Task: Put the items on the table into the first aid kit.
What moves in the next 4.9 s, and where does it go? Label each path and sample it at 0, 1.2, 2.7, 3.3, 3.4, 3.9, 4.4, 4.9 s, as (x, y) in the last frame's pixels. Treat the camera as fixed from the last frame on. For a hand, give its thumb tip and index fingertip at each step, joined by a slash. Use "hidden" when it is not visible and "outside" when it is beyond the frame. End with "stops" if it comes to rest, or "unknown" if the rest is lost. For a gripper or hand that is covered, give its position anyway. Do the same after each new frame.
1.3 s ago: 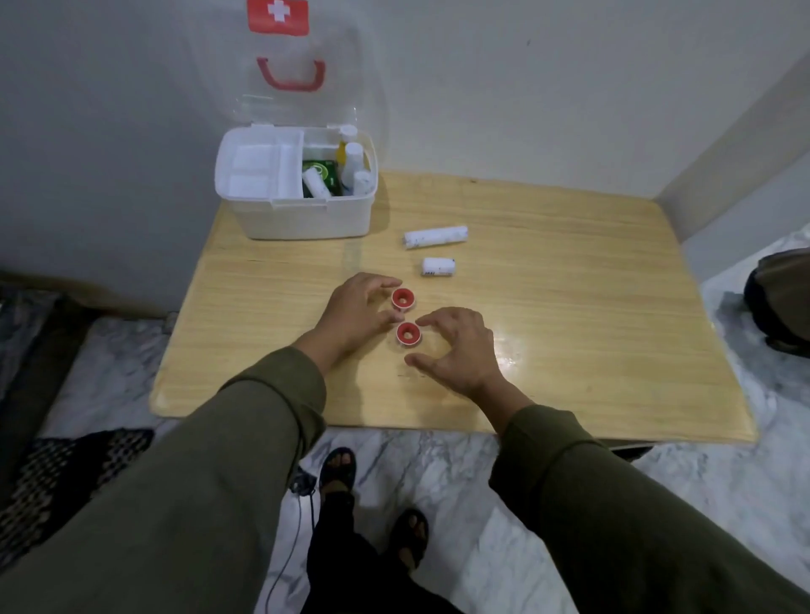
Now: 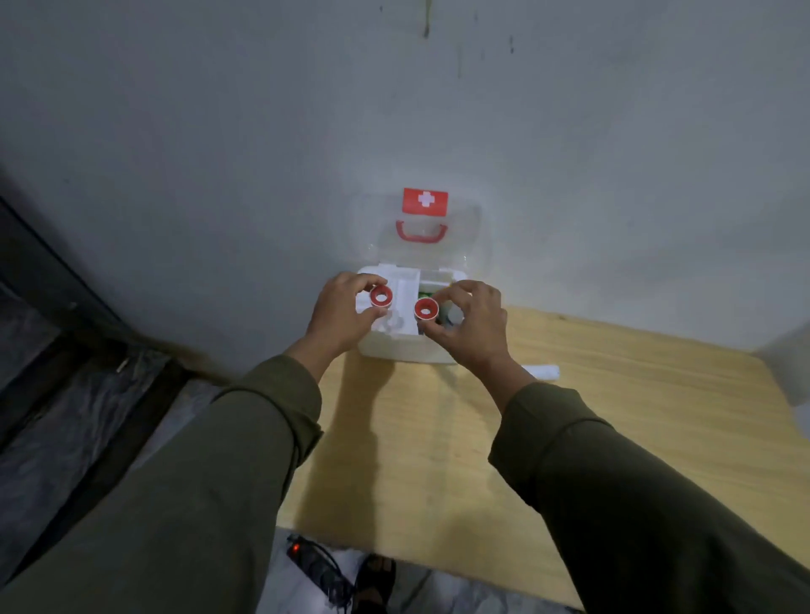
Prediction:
red and white tape roll: (381, 296) (369, 280) stops
red and white tape roll: (427, 309) (384, 292) stops
short white bandage roll: hidden hidden (545, 402) (536, 380) (543, 371) (520, 300) (390, 287) (368, 305)
long white bandage roll: (538, 372) (538, 372) (528, 371) (533, 357) (540, 345) (556, 271) (437, 270) (401, 290)
left hand: (385, 309)/(383, 285) (371, 292)/(372, 265) (565, 406)/(517, 398) (543, 392)/(514, 364) (547, 387)/(522, 349) (518, 320)/(508, 279) (395, 306)/(393, 271) (380, 323)/(377, 285)
right hand: (419, 317)/(433, 299) (380, 295)/(392, 280) (533, 373)/(529, 357) (542, 363)/(544, 355) (545, 353)/(552, 349) (553, 287)/(564, 285) (430, 283)/(445, 289) (396, 288)/(420, 302)

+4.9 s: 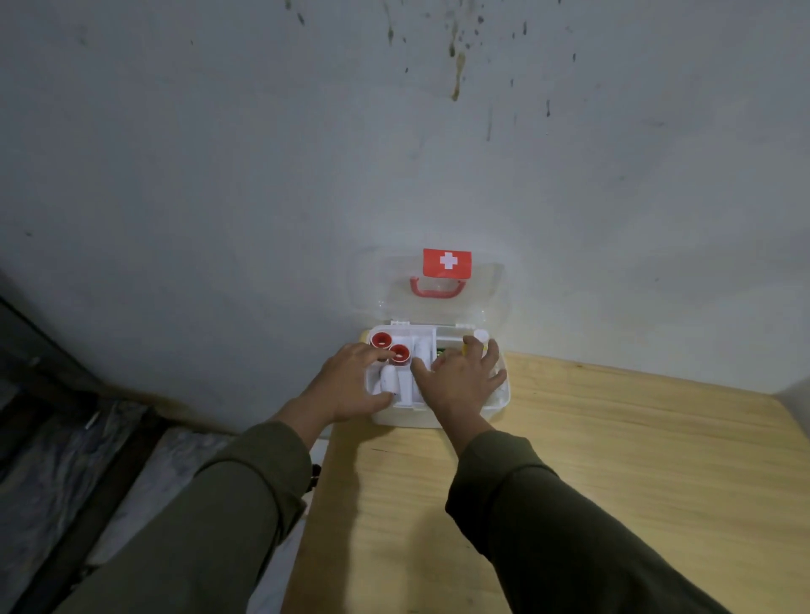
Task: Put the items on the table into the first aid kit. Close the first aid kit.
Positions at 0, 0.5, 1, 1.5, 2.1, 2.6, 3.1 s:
clear first aid kit lid with red handle: (435, 285) (435, 285) (434, 292) (439, 343) (431, 355) (432, 334) (433, 339)
left hand: (400, 394)/(393, 349) (387, 262)/(373, 240) (392, 278)/(395, 262) (393, 359)/(400, 349) (412, 408)/(400, 349) (406, 376)/(403, 315) (423, 386)/(408, 326)
right hand: (414, 352)/(438, 363) (482, 281)/(508, 258) (475, 291)/(493, 264) (449, 385)/(468, 350) (443, 418)/(452, 365) (429, 380)/(447, 326) (447, 390)/(461, 336)

